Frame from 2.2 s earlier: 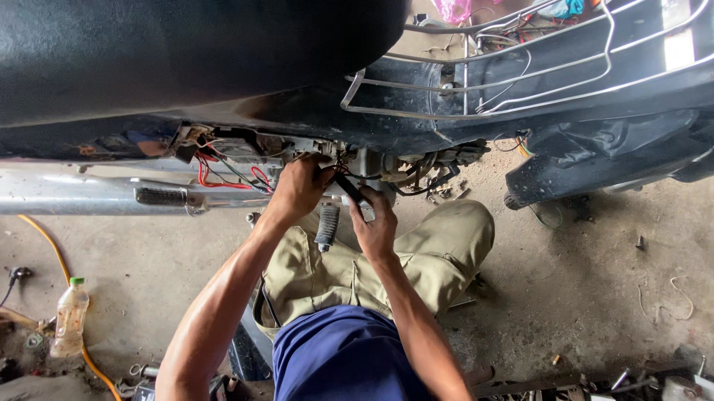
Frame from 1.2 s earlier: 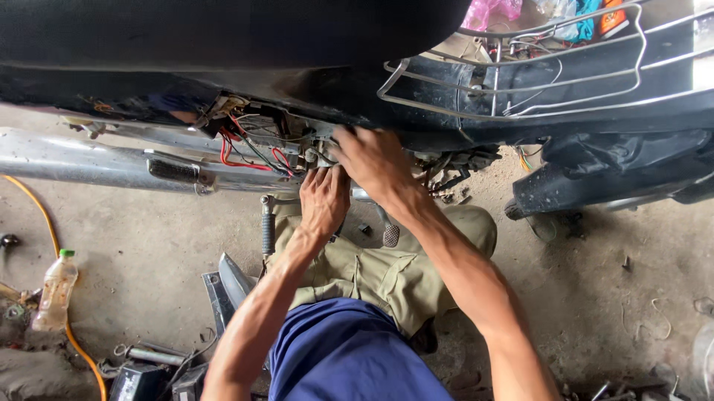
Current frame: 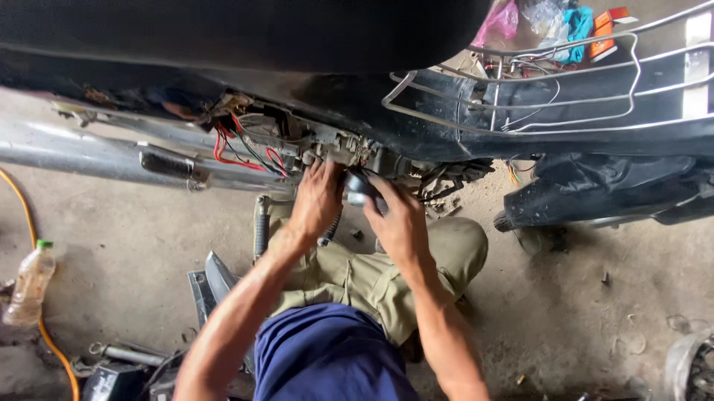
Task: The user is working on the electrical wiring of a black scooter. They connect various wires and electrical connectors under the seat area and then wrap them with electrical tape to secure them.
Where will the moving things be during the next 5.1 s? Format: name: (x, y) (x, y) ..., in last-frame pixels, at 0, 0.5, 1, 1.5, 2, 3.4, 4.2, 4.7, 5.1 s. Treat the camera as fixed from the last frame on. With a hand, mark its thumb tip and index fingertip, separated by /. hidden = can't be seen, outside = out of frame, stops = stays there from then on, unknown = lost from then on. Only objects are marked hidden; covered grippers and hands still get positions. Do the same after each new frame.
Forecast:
roll of black electrical tape: (357, 183) (341, 173) (344, 193) (345, 170) (337, 171) (335, 195) (322, 169) (330, 195) (316, 160)
bundle of red, green and black wires: (273, 166) (270, 169) (272, 167) (270, 168) (273, 170) (270, 168) (268, 167) (270, 173) (258, 167)
left hand: (346, 185)/(344, 173) (352, 185)/(340, 180) (355, 191)/(343, 188) (356, 200)/(340, 188) (349, 195)/(340, 170) (349, 207)/(336, 204) (336, 172)/(324, 163) (343, 214)/(323, 202) (311, 161)/(304, 155)
right hand: (367, 206)/(370, 187) (366, 190)/(352, 170) (361, 180)/(352, 169) (368, 181)/(356, 174) (363, 183)/(362, 183) (350, 182)/(342, 175) (348, 190)/(341, 174) (343, 188)/(337, 181) (345, 191)/(336, 181)

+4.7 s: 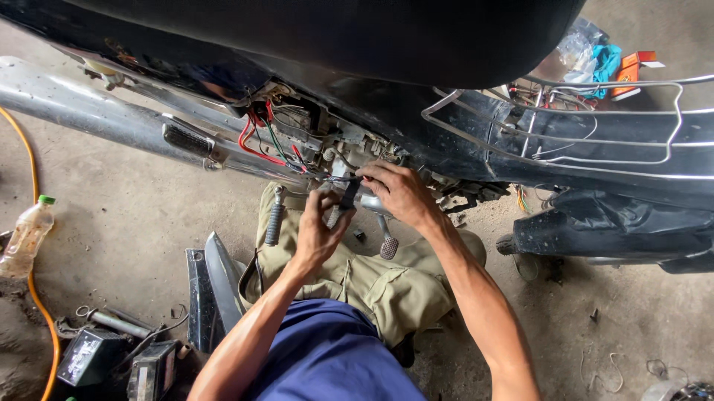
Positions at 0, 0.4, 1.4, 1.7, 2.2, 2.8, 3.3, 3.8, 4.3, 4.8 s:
roll of black electrical tape: (349, 195) (342, 158) (339, 155) (339, 192) (338, 158) (335, 189) (336, 158) (332, 187) (334, 153) (332, 154)
bundle of red, green and black wires: (293, 164) (283, 156) (278, 154) (293, 165) (278, 153) (293, 163) (277, 151) (292, 163) (284, 150) (293, 160)
left hand: (359, 216)/(341, 200) (338, 159)/(329, 151) (333, 161)/(322, 157) (359, 203)/(333, 182) (339, 155)/(330, 145) (352, 199)/(326, 176) (343, 172)/(333, 136) (345, 204)/(321, 165) (352, 169)/(350, 140) (341, 191)/(294, 157)
right hand: (364, 190)/(358, 182) (364, 193)/(358, 182) (359, 191)/(347, 181) (355, 187)/(347, 182) (358, 195)/(356, 189) (352, 187)/(347, 182) (353, 199)/(345, 193) (346, 188)/(342, 182) (360, 198)/(362, 208) (347, 193)/(334, 184)

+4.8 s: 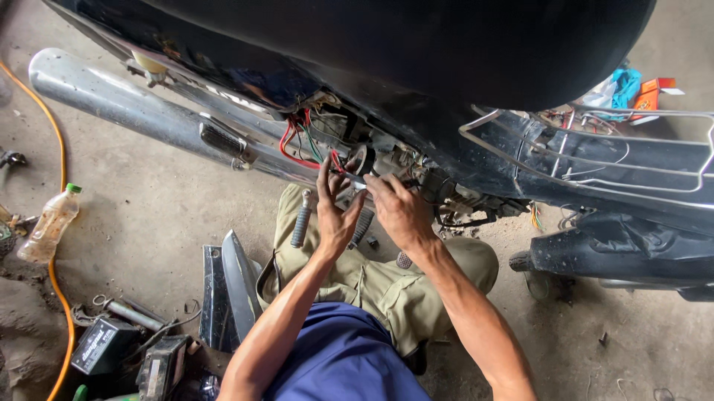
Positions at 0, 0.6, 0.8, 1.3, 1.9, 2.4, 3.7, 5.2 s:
roll of black electrical tape: (361, 160) (349, 167) (337, 155) (343, 190) (344, 151) (330, 188) (346, 151) (337, 191)
bundle of red, green and black wires: (324, 164) (298, 140) (296, 146) (313, 162) (299, 140) (318, 160) (302, 135) (321, 161)
left hand: (367, 196)/(324, 161) (356, 179)/(332, 130) (357, 167)/(347, 147) (352, 206)/(327, 163) (355, 160)/(351, 137) (348, 198)/(324, 170) (347, 168)/(345, 153) (333, 222)/(333, 209)
right hand: (373, 199)/(361, 189) (368, 201)/(364, 193) (370, 204)/(361, 193) (360, 191)/(354, 178) (360, 201)/(357, 191) (353, 185)/(351, 174) (343, 190)/(345, 185) (347, 191)/(347, 182)

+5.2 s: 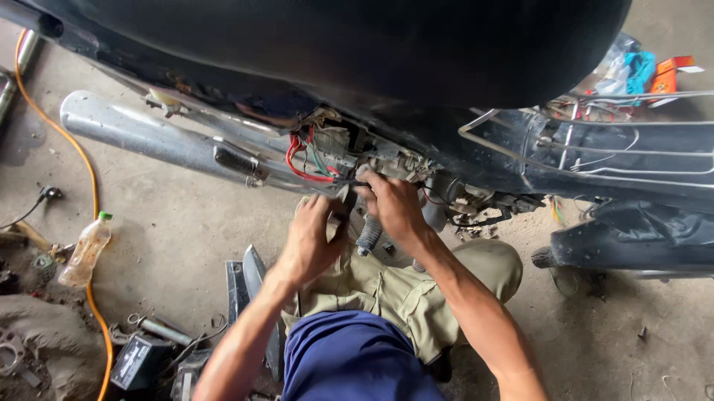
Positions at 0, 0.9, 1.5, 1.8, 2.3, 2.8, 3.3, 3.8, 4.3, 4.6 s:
roll of black electrical tape: (345, 200) (343, 186) (349, 186) (345, 208) (380, 231) (414, 254) (429, 219) (433, 212) (427, 206) (429, 203)
bundle of red, green and black wires: (327, 174) (299, 150) (299, 152) (302, 144) (304, 146) (322, 173) (317, 165) (314, 170) stops
left hand: (344, 231)/(342, 218) (346, 201)/(334, 190) (340, 198)/(336, 201) (339, 188)/(336, 183) (328, 191)/(337, 190) (419, 211)/(405, 193) (409, 197)/(405, 190) (411, 176)/(411, 175) stops
right hand: (354, 200)/(354, 191) (359, 203)/(357, 200) (340, 200)/(345, 182) (350, 211)/(340, 207) outside (419, 242)/(404, 251) (442, 201)/(432, 200) (445, 194)/(437, 194) (437, 184)/(434, 184) (440, 182)/(439, 185)

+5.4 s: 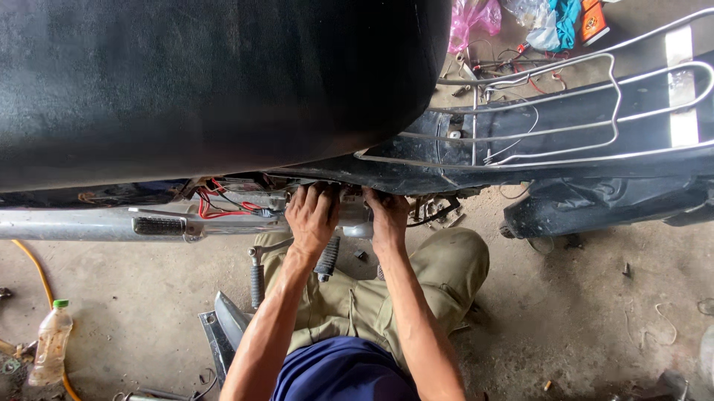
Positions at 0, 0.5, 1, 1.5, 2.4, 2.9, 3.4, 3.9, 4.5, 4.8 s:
roll of black electrical tape: (369, 202) (369, 213) (337, 240) hidden hidden hidden hidden (300, 227) (293, 230) (290, 233)
bundle of red, green and black wires: (245, 207) (246, 200) (241, 205) (249, 189) (257, 189) (251, 194) (250, 194) (260, 192) (255, 196) (252, 200)
left hand: (340, 199)/(332, 200) (325, 198)/(323, 192) (227, 226)/(220, 213) (231, 191)/(243, 193) (242, 194)/(249, 203) (236, 190)/(240, 197) (222, 181)/(218, 192) (225, 187)/(225, 188) (225, 179)/(234, 190) (218, 176)/(231, 188)
right hand: (364, 193)/(374, 192) (359, 200)/(364, 197) (330, 232)/(331, 235) (289, 194)/(295, 193) (290, 195)/(304, 194) (294, 195)/(315, 184) (296, 198)/(314, 185) (296, 201)/(315, 194) (285, 204)/(304, 194) (282, 205)/(302, 193)

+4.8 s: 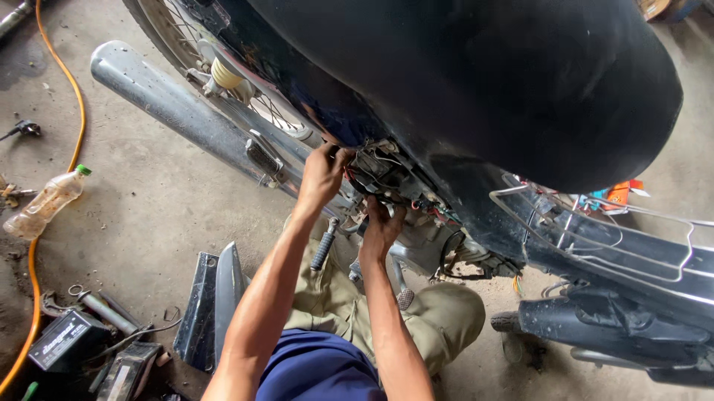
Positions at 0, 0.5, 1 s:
roll of black electrical tape: (364, 225) (388, 290) (481, 395)
left hand: (355, 149)/(352, 163) (345, 153)/(347, 157) (333, 159)/(335, 152)
right hand: (374, 200)/(390, 199) (393, 271)/(405, 260) (510, 390)/(503, 385)

